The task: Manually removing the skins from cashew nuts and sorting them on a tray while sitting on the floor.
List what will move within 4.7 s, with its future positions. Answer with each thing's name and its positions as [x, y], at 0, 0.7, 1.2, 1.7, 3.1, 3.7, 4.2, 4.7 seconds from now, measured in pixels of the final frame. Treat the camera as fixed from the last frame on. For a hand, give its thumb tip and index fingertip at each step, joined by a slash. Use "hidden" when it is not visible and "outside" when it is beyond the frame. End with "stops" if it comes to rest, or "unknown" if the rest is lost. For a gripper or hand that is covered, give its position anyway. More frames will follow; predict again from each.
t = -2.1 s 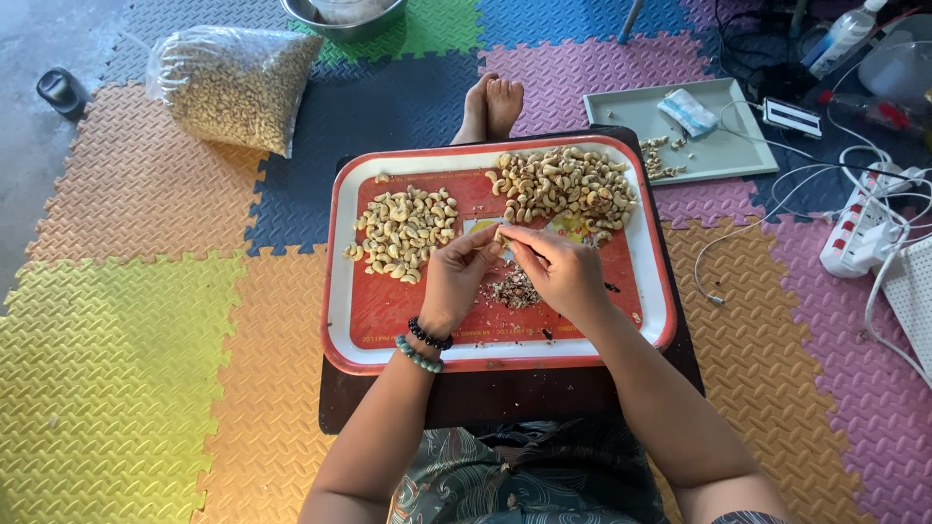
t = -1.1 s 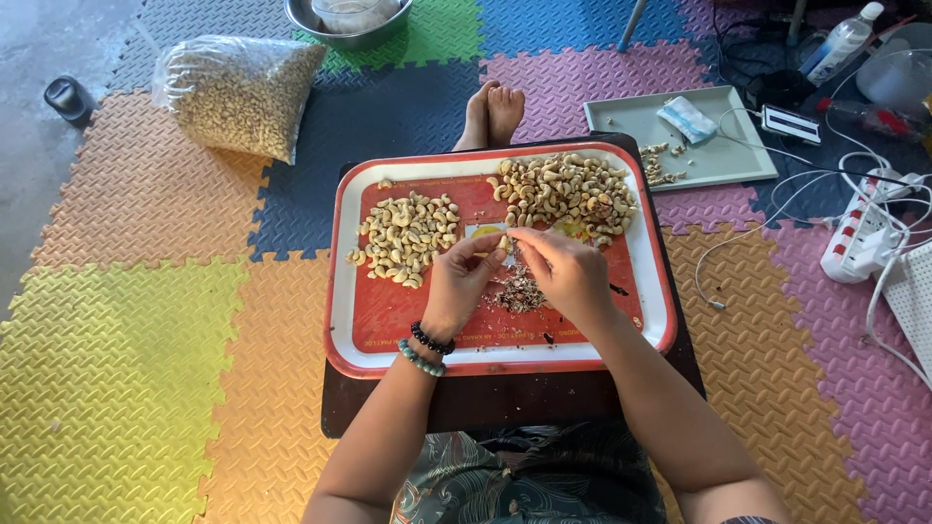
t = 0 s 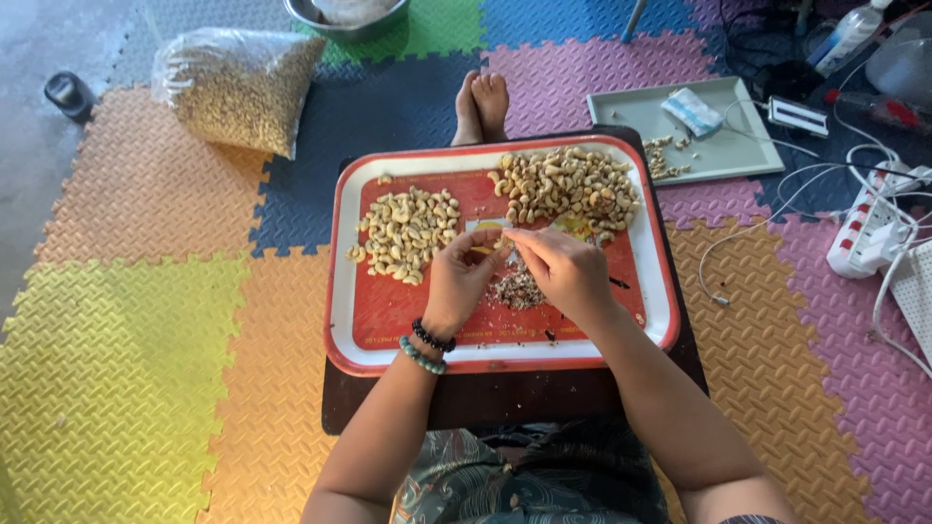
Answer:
small black-handled peeling knife: [550, 256] [547, 259] [555, 256] [551, 258] [657, 244] [553, 251] [545, 258] [546, 260]
left hand: [507, 250]/[498, 235] [503, 247]/[496, 231] [502, 248]/[498, 239] [499, 248]/[500, 240] [484, 240]/[486, 234] [510, 256]/[511, 241] [497, 242]/[492, 228] [497, 243]/[493, 232]
right hand: [518, 240]/[504, 229] [520, 243]/[509, 229] [526, 239]/[513, 226] [522, 240]/[511, 228] [608, 237]/[603, 199] [526, 251]/[514, 206] [518, 247]/[509, 222] [519, 243]/[504, 229]

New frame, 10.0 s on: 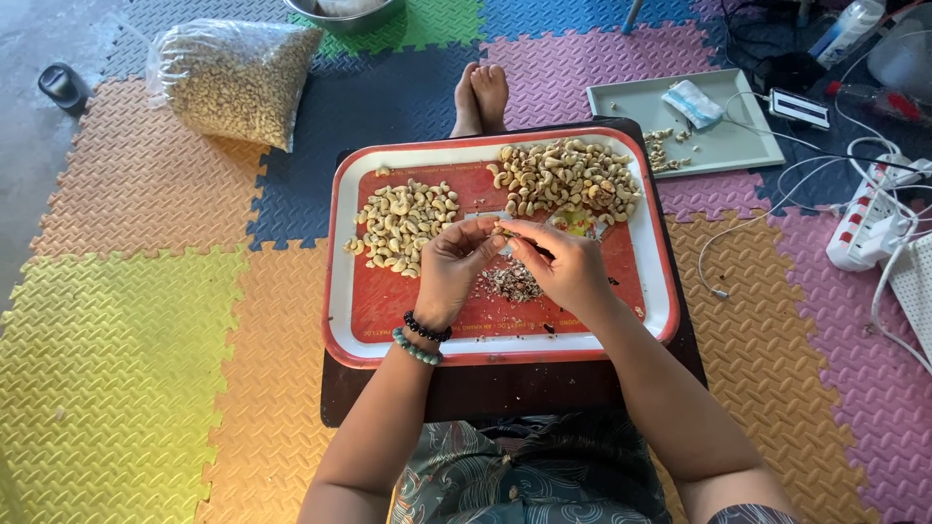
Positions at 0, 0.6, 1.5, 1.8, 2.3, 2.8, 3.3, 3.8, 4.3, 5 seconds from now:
left hand: [509, 242]/[500, 221] [509, 244]/[498, 221] [505, 242]/[499, 226] [504, 241]/[502, 231] [504, 239]/[500, 224] [503, 238]/[497, 221] [492, 231]/[495, 216] [509, 242]/[508, 221] stops

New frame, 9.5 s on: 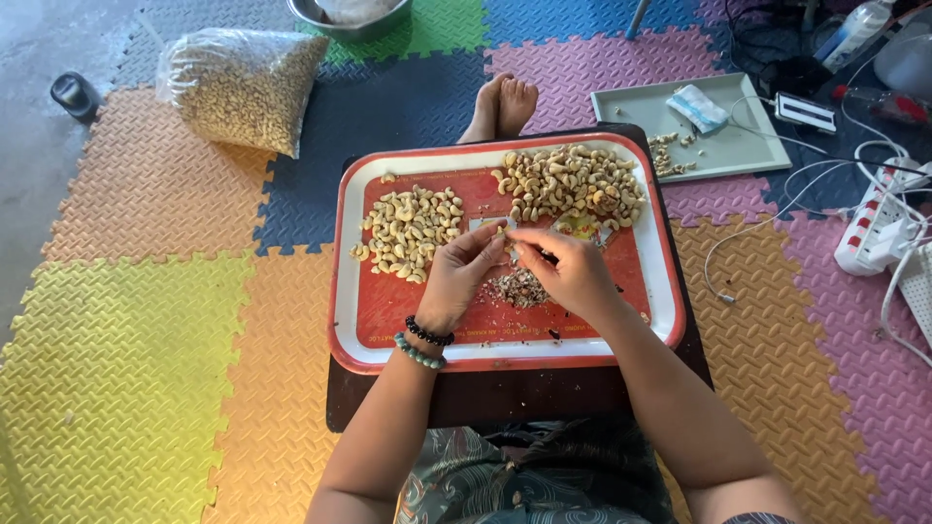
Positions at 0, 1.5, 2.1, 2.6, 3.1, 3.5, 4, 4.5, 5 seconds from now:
left hand: [499, 240]/[499, 221] [501, 243]/[504, 227] [496, 237]/[506, 240] [492, 237]/[494, 223] [498, 240]/[498, 233] [500, 239]/[505, 234] [495, 236]/[503, 235] [489, 235]/[497, 234] [490, 236]/[498, 225]

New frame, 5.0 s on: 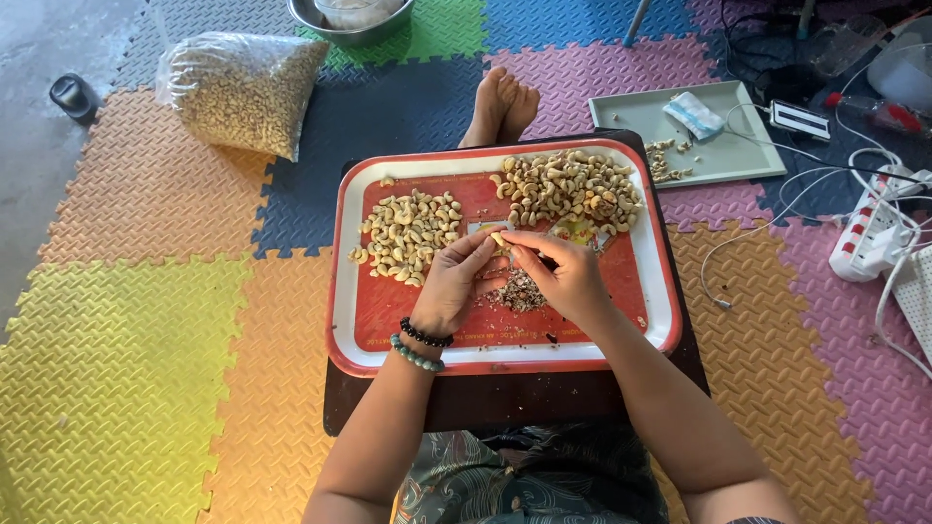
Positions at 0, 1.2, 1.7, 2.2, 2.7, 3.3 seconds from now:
small black-handled peeling knife: [546, 261] [593, 234] [549, 242] [547, 256] stops
cashew nut: hidden [559, 226] [523, 238] [504, 234] stops
left hand: [490, 240]/[498, 229] [526, 277]/[546, 258] [500, 247]/[505, 226] [492, 239]/[496, 223] [494, 240]/[496, 225] [496, 244]/[497, 233]
right hand: [517, 244]/[505, 229] [570, 238]/[559, 201] [522, 244]/[521, 200] [525, 243]/[510, 220] [518, 248]/[504, 228] [517, 249]/[508, 233]

